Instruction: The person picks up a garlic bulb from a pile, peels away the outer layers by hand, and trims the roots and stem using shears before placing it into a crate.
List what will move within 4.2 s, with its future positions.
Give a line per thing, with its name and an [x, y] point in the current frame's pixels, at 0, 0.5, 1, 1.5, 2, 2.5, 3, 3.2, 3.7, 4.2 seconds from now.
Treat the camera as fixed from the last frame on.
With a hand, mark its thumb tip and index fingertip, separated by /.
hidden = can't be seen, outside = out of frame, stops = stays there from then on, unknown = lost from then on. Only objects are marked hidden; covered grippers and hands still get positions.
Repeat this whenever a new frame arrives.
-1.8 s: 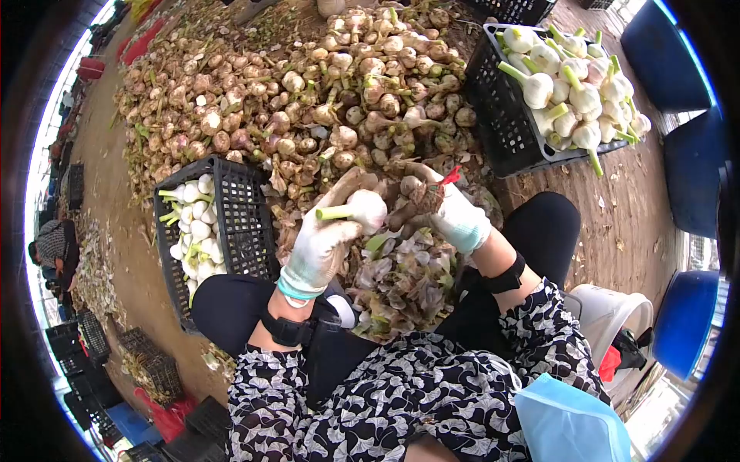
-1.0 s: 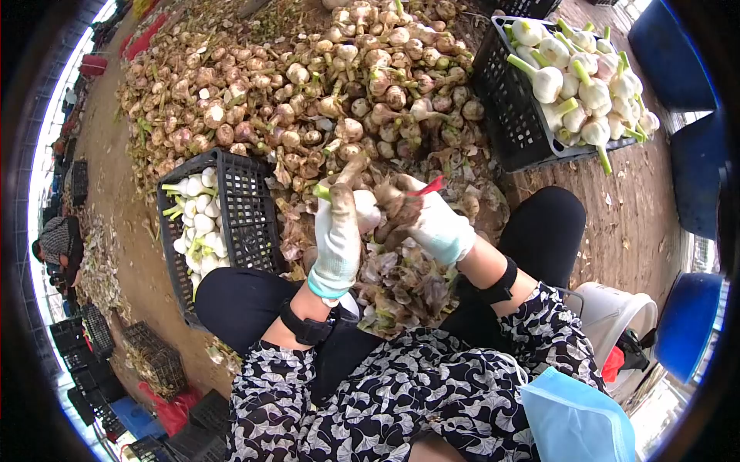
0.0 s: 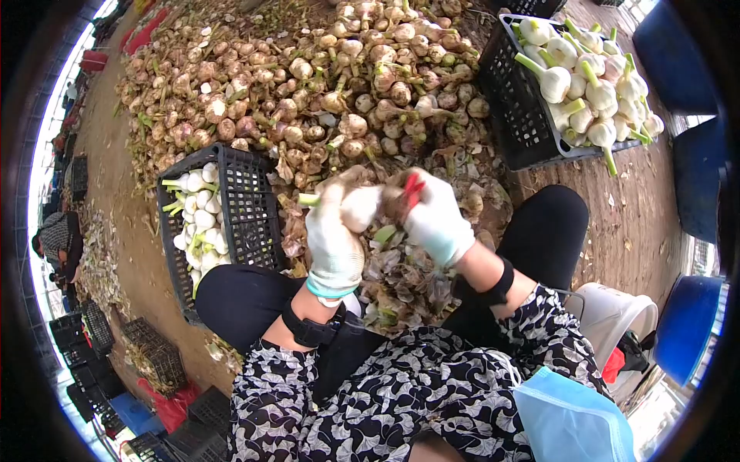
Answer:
white garlic bulb with green stem: [361, 206] [358, 201] [335, 214] [315, 228] [295, 236] [141, 217] hidden hidden hidden hidden
small garlic bulb with stem: hidden hidden hidden hidden hidden hidden [384, 180] [344, 206] [510, 186] [414, 270]
small cutting tool with red tie: [407, 195] [444, 163] [399, 170] [355, 221] [375, 195] [390, 197] [394, 165] [374, 235] [564, 165] [491, 242]
left hand: [332, 184]/[356, 169] [339, 184]/[349, 170] [317, 202]/[333, 196] [297, 215]/[308, 208] [273, 217]/[278, 196] [150, 239]/[175, 220] [307, 207]/[313, 191] [311, 203]/[335, 192] [463, 237]/[423, 170] [423, 290]/[386, 248]
right hand: [401, 195]/[400, 191] [419, 175]/[411, 170] [360, 209]/[365, 187] [328, 213]/[338, 205] [357, 211]/[345, 204] [393, 204]/[394, 193] [402, 197]/[401, 188] [354, 222]/[353, 173] [528, 165]/[503, 139] [450, 239]/[446, 212]

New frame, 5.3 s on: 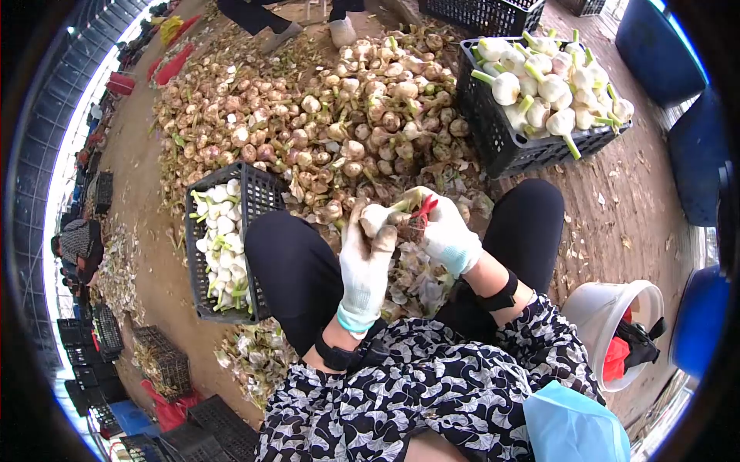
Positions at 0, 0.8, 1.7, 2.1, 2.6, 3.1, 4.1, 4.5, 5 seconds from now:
small garlic bulb with stem: [376, 221] [374, 238] [385, 244] [360, 244] [347, 245] [200, 224] hidden hidden hidden
large garlic bulb with thick green stem: hidden hidden hidden hidden hidden hidden [372, 226] [384, 229] [395, 225]
small cutting tool with red tie: [420, 216] [415, 222] [418, 219] [404, 244] [410, 222] [392, 246] [451, 203] [436, 220] [443, 211]
left hand: [375, 221]/[372, 204] [390, 255]/[365, 206] [388, 262]/[373, 219] [338, 229]/[337, 190] [326, 230]/[336, 226] [171, 232]/[167, 220] [378, 234]/[357, 201] [406, 251]/[361, 207] [419, 247]/[370, 201]
right hand: [399, 226]/[397, 210] [429, 217]/[424, 214] [412, 223]/[412, 210] [381, 234]/[382, 221] [377, 231]/[368, 208] [406, 250]/[405, 234] [414, 199]/[406, 196] [407, 216]/[403, 211] [417, 206]/[411, 201]

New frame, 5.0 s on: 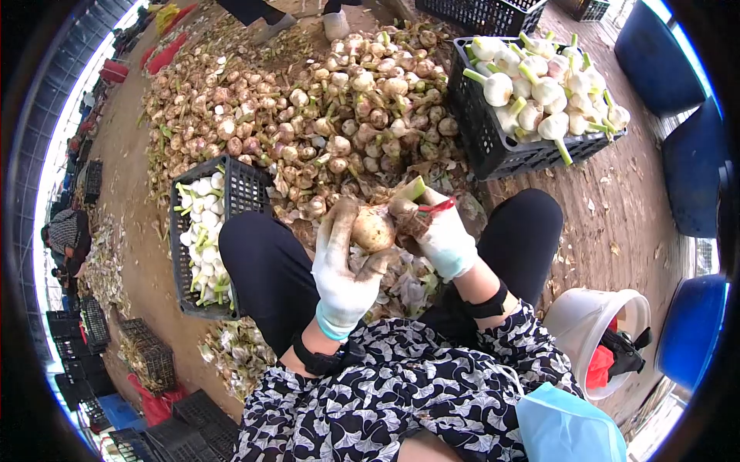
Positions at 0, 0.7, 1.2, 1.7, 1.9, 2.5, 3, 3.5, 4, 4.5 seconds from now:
large garlic bulb with thick green stem: [373, 229] [365, 224] [352, 236] [368, 239] [369, 247] [373, 247] [353, 245] [360, 229] [348, 215] [586, 93]
small cutting tool with red tie: [424, 215] [423, 220] [426, 219] [426, 212] [434, 201] [429, 216] [429, 207] [405, 220] [433, 204] [600, 109]
left hand: [397, 252]/[347, 203] [348, 212]/[368, 201] [386, 253]/[349, 204] [373, 257]/[360, 213] [370, 259]/[363, 220] [368, 257]/[366, 208] [330, 226]/[347, 214] [329, 217]/[340, 210] [308, 197]/[321, 198] [336, 171]/[334, 156]
right hand: [397, 209]/[392, 203] [397, 219]/[390, 201] [410, 209]/[398, 205] [395, 240]/[387, 213] [417, 213]/[412, 208] [400, 241]/[387, 212] [399, 215]/[392, 205] [379, 220]/[379, 206] [436, 213]/[428, 196] [588, 106]/[586, 81]

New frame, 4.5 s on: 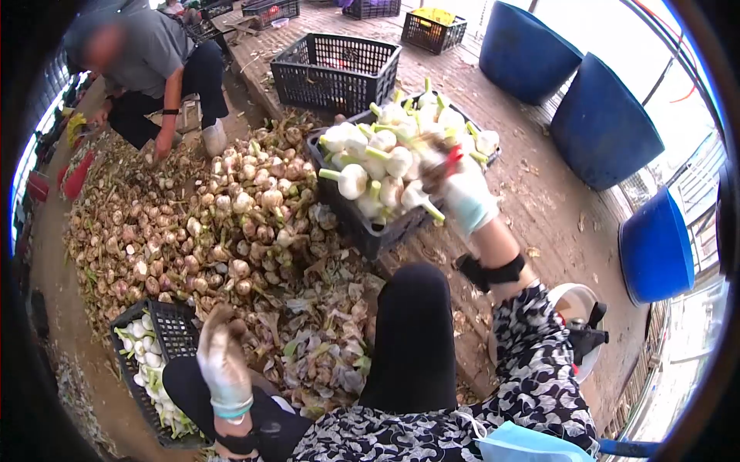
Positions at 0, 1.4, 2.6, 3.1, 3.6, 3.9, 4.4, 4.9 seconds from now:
large reddish-skinned garlic bulb: hidden hidden [216, 286] [220, 288] [207, 289] [203, 294] [212, 291] [215, 295]
small cutting tool with red tie: [447, 164] [284, 257] [247, 268] [254, 266] [256, 287] [232, 278] [248, 281] [261, 271]
left hand: [221, 327]/[221, 306] [182, 279]/[188, 271] [233, 306]/[196, 267] [227, 303]/[199, 273] [192, 299]/[193, 274] [221, 304]/[183, 274] [209, 294]/[212, 272] [203, 304]/[208, 270]
right hand: [433, 169]/[427, 142] [287, 263]/[294, 262] [228, 278]/[228, 267] [243, 281]/[244, 275] [256, 301]/[241, 294] [211, 289]/[215, 288] [227, 293]/[225, 283] [243, 291]/[238, 281]

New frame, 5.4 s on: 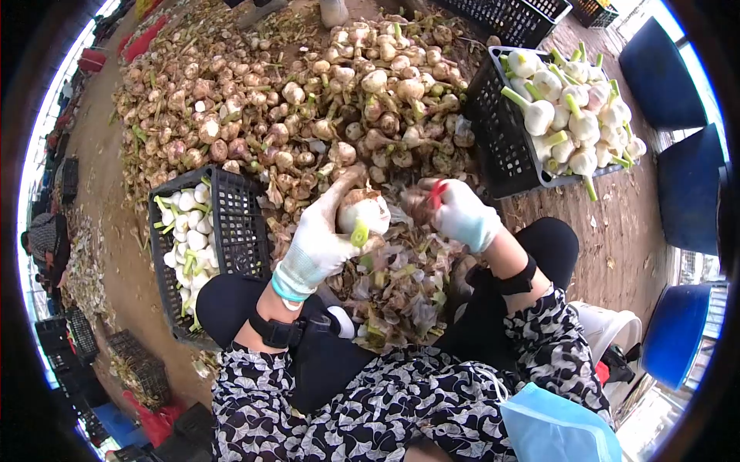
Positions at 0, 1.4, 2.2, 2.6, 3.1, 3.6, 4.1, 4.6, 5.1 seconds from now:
large reddish-skinned garlic bulb: [364, 215] [383, 204] [376, 216] [383, 218] [347, 197] [396, 205] [551, 62] hidden hidden
small cutting tool with red tie: [431, 199] [441, 189] [443, 199] [435, 191] [454, 160] [422, 200] [564, 51] [530, 10] [320, 224]
left hand: [383, 244]/[361, 172] [392, 228]/[359, 160] [388, 230]/[378, 195] [387, 240]/[381, 189] [318, 184]/[335, 152] [356, 170]/[367, 153] [321, 173]/[329, 155] [266, 180]/[276, 164] [235, 195]/[243, 178]
right hand: [422, 210]/[418, 206] [419, 194]/[402, 191] [406, 210]/[405, 196] [413, 201]/[412, 196] [428, 158]/[422, 154] [408, 201]/[391, 176] [568, 70]/[567, 68] [524, 19]/[525, 18] [335, 222]/[334, 213]

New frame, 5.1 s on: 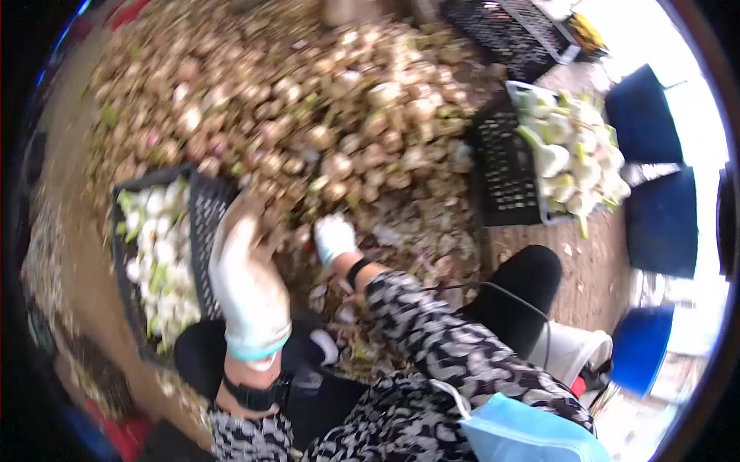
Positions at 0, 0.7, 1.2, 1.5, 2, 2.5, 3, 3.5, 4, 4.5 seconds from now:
yellowish garlic bulb with slim stem: hidden [404, 243] [402, 227] [376, 216] [402, 231] [415, 238] [426, 246] [402, 231] [412, 246] [413, 249]
small cutting tool with red tie: [306, 241] [414, 308] [574, 113] [625, 107] [495, 247] [472, 245] [477, 229] [469, 234] [479, 251] [510, 210]
left hand: [243, 220]/[251, 196] [433, 272]/[412, 246] [400, 231]/[400, 205] [371, 217]/[377, 201] [411, 261]/[395, 200] [423, 266]/[417, 209] [429, 263]/[431, 214] [401, 234]/[397, 205] [413, 251]/[407, 209] [432, 273]/[409, 214]
right hand: [323, 241]/[322, 230] [425, 274]/[421, 202] [587, 123]/[579, 106] [614, 107]/[605, 99] [465, 250]/[446, 234] [441, 239]/[431, 233] [446, 248]/[434, 241] [439, 234]/[421, 233] [464, 254]/[458, 220] [487, 219]/[470, 202]

